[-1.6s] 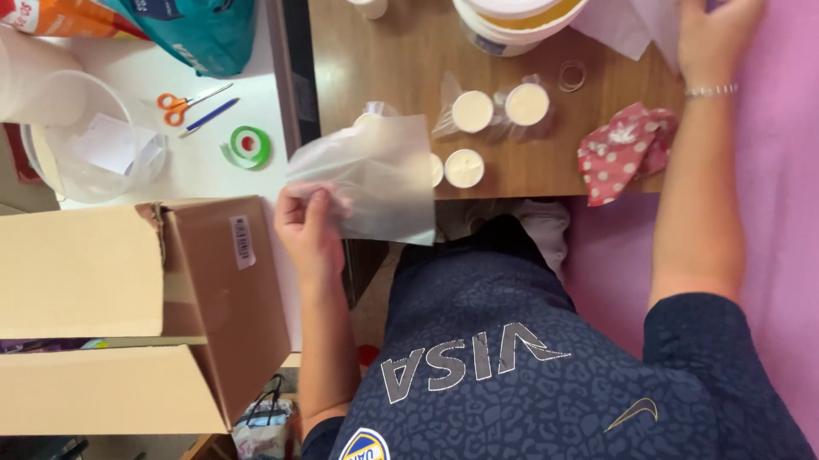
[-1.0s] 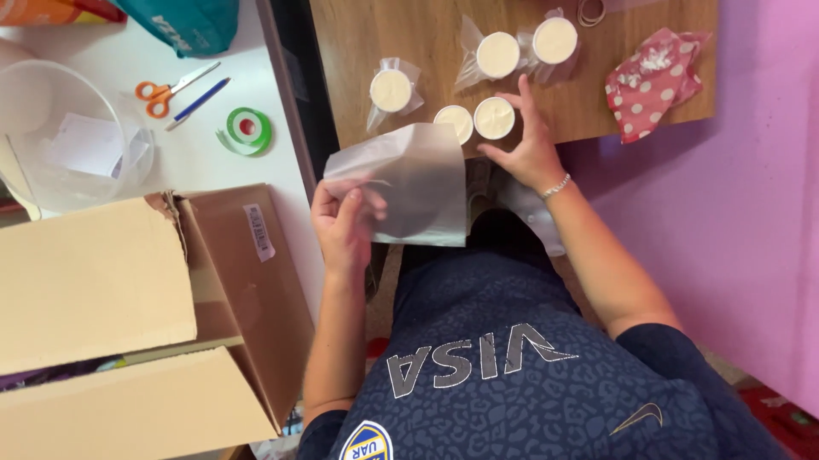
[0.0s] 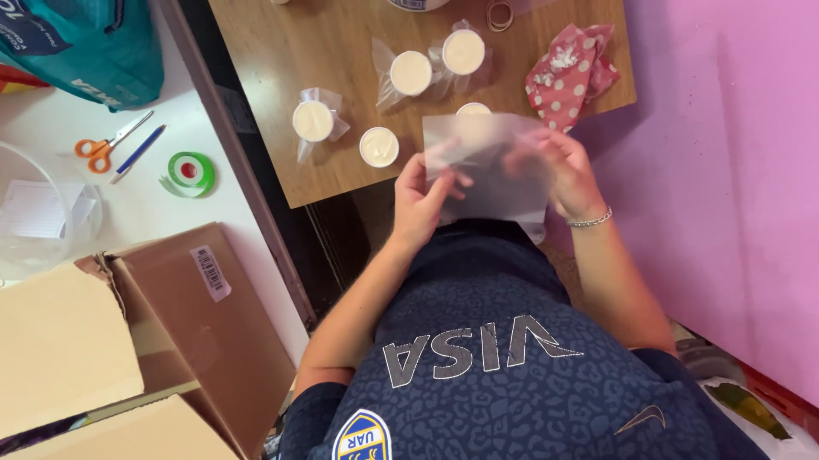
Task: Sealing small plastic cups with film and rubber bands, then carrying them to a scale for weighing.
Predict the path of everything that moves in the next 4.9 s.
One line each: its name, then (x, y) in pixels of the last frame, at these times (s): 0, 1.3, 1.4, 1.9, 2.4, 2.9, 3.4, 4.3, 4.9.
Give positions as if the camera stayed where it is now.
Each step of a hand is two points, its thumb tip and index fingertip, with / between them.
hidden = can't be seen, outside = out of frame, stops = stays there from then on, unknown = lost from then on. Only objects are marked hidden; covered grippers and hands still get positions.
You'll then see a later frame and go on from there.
translucent plastic film sheet: (486, 166) (481, 121) stops
thin rubber band: (499, 17) (499, 17) (499, 17) (499, 17) (499, 17) (499, 17) (499, 10) outside (495, 120)
left hand: (451, 171)/(446, 170) (430, 115)/(432, 111) (428, 114)/(430, 109) (427, 112)/(429, 111) (425, 115)/(423, 114) (443, 152)/(421, 145) (444, 176)/(422, 159) (468, 178)/(472, 172) (487, 135)/(490, 105)
right hand: (550, 135)/(524, 137) (513, 125)/(511, 68) (512, 124)/(509, 67) (511, 122)/(504, 64) (511, 125)/(508, 63) (505, 32)/(498, 22) (508, 19)/(500, 17) outside (505, 116)/(500, 118)

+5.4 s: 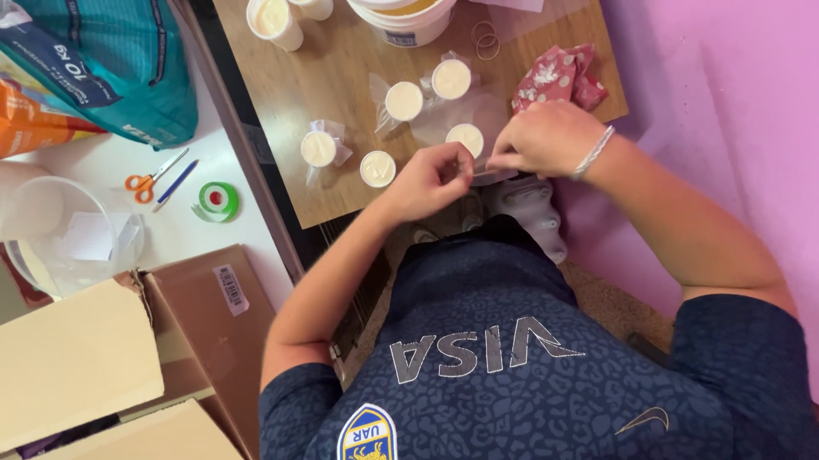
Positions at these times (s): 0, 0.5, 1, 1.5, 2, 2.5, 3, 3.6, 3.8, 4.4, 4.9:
thin rubber band: (482, 171) (474, 146) (471, 147) hidden hidden hidden hidden hidden hidden hidden hidden
translucent plastic film sheet: outside outside outside outside outside outside outside outside outside outside (468, 169)
left hand: (473, 176)/(472, 173) (452, 147)/(454, 151) (461, 171)/(451, 137) (456, 160)/(453, 129) (466, 166)/(447, 129) (450, 167)/(437, 139) (414, 198)/(408, 185) (425, 195)/(424, 183) (441, 192)/(441, 184) (465, 178)/(468, 172) (452, 174)/(450, 144)
right hand: (494, 162)/(501, 171) (482, 146)/(491, 147) (480, 155)/(488, 143) (475, 161)/(474, 128) (483, 155)/(475, 121) (508, 12)/outside outside outside (558, 2)/outside (583, 2)/outside (495, 196)/(482, 179)

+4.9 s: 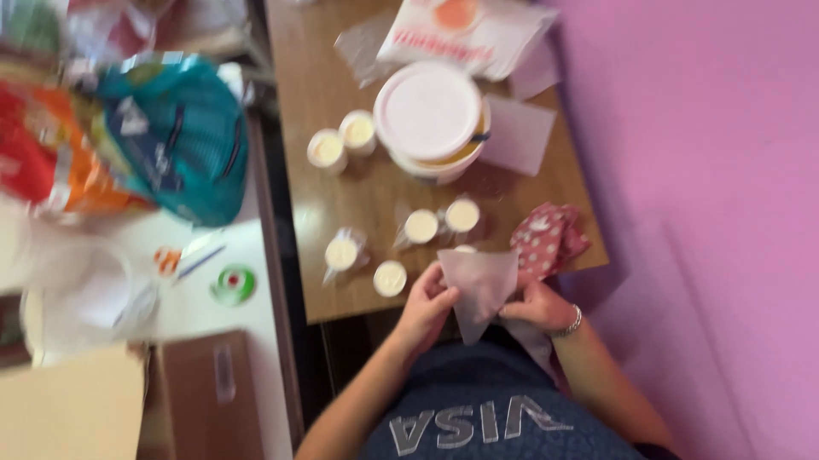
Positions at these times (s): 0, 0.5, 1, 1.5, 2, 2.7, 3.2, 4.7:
translucent plastic film sheet: (479, 289) (403, 296) (394, 282) (394, 281) (394, 282) (395, 279) (395, 279) (403, 281)
thin rubber band: (497, 194) (497, 194) (497, 194) (497, 194) (497, 194) (497, 194) (497, 195) (398, 273)
left hand: (462, 290)/(462, 264) (389, 298)/(390, 297) (370, 285)/(366, 278) (360, 281)/(365, 280) (361, 281)/(365, 280) (367, 294)/(359, 286) (375, 301)/(377, 297) (388, 305)/(379, 280)
right hand: (497, 314)/(486, 297) (436, 286)/(434, 269) (427, 283)/(417, 259) (426, 282)/(417, 256) (425, 282)/(416, 257) (497, 230)/(493, 219) (493, 203)/(500, 207) (416, 278)/(421, 271)

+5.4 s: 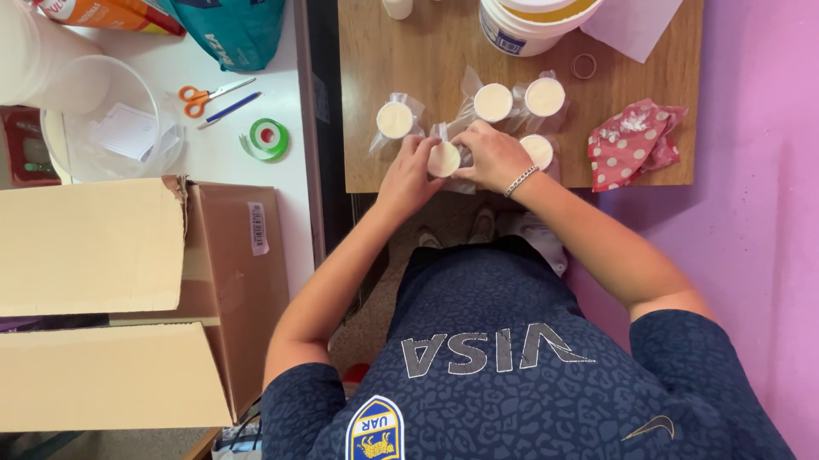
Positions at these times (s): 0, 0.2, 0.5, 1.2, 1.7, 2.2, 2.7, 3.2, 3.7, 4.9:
white cup of yellowish cream: (397, 6) (397, 6) (397, 6) outside outside (515, 122) outside outside outside outside
white cup of yellowish cream: outside outside outside outside outside (556, 279) outside outside outside outside
left hand: (441, 181)/(439, 141) (443, 179)/(437, 137) (449, 175)/(440, 134) (413, 17)/outside outside (522, 149)/(513, 90) outside outside outside outside
right hand: (450, 177)/(456, 144) (453, 180)/(451, 138) (470, 177)/(463, 126) outside outside (489, 264)/(557, 238) outside outside outside outside

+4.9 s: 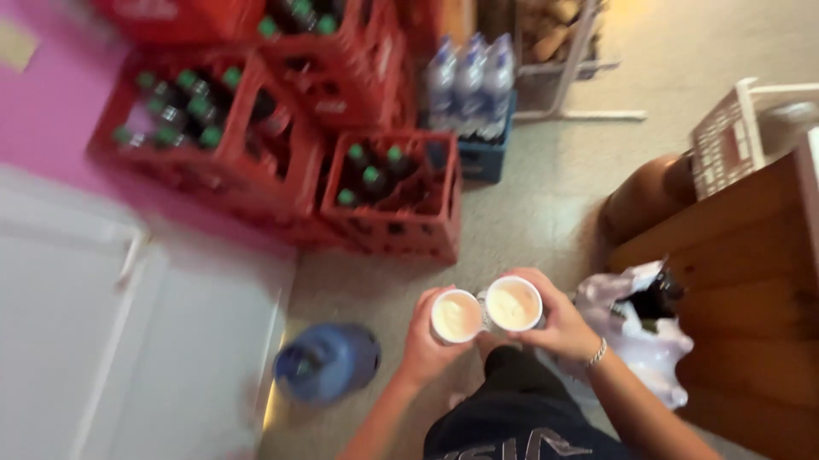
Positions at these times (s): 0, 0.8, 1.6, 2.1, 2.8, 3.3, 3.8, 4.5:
white cup of yellowish cream: (456, 317) (613, 52) outside outside outside outside outside outside
white cup of yellowish cream: (513, 304) (689, 62) outside outside outside outside outside outside
left hand: (477, 337)/(452, 291) (625, 71)/(624, 37) outside outside outside outside outside outside
right hand: (506, 337)/(503, 281) (662, 70)/(705, 43) outside outside outside outside outside outside

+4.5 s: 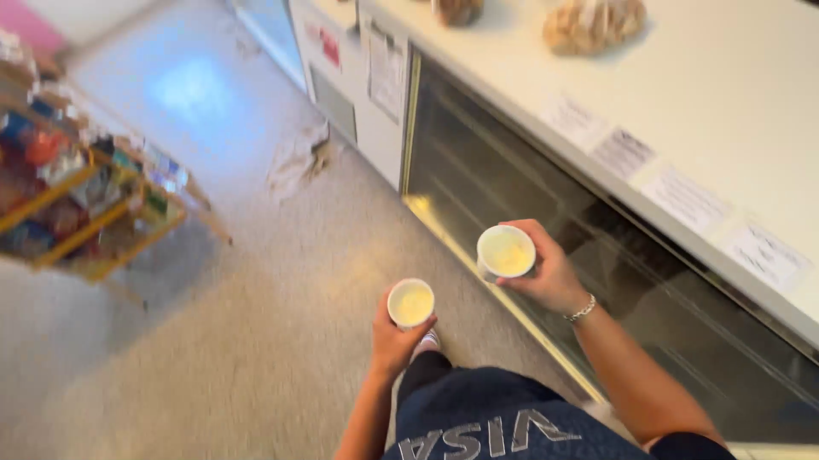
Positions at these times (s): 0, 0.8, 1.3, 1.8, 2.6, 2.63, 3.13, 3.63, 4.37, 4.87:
white cup of yellowish cream: (411, 303) (343, 104) (363, 51) (372, 28) (365, 34) (365, 34) (356, 42) (343, 76) outside outside
white cup of yellowish cream: (505, 252) outside outside outside outside outside outside outside outside (563, 106)
left hand: (437, 317)/(404, 281) (359, 108)/(341, 97) (375, 56)/(364, 44) (379, 38)/(379, 22) (371, 42)/(373, 27) (371, 42)/(373, 28) (367, 48)/(362, 37) (357, 78)/(340, 70) outside outside
right hand: (497, 288)/(505, 227) outside outside (505, 22)/(493, 36) (493, 23)/(480, 36) (492, 20)/(480, 35) outside outside outside (542, 101)/(614, 74)

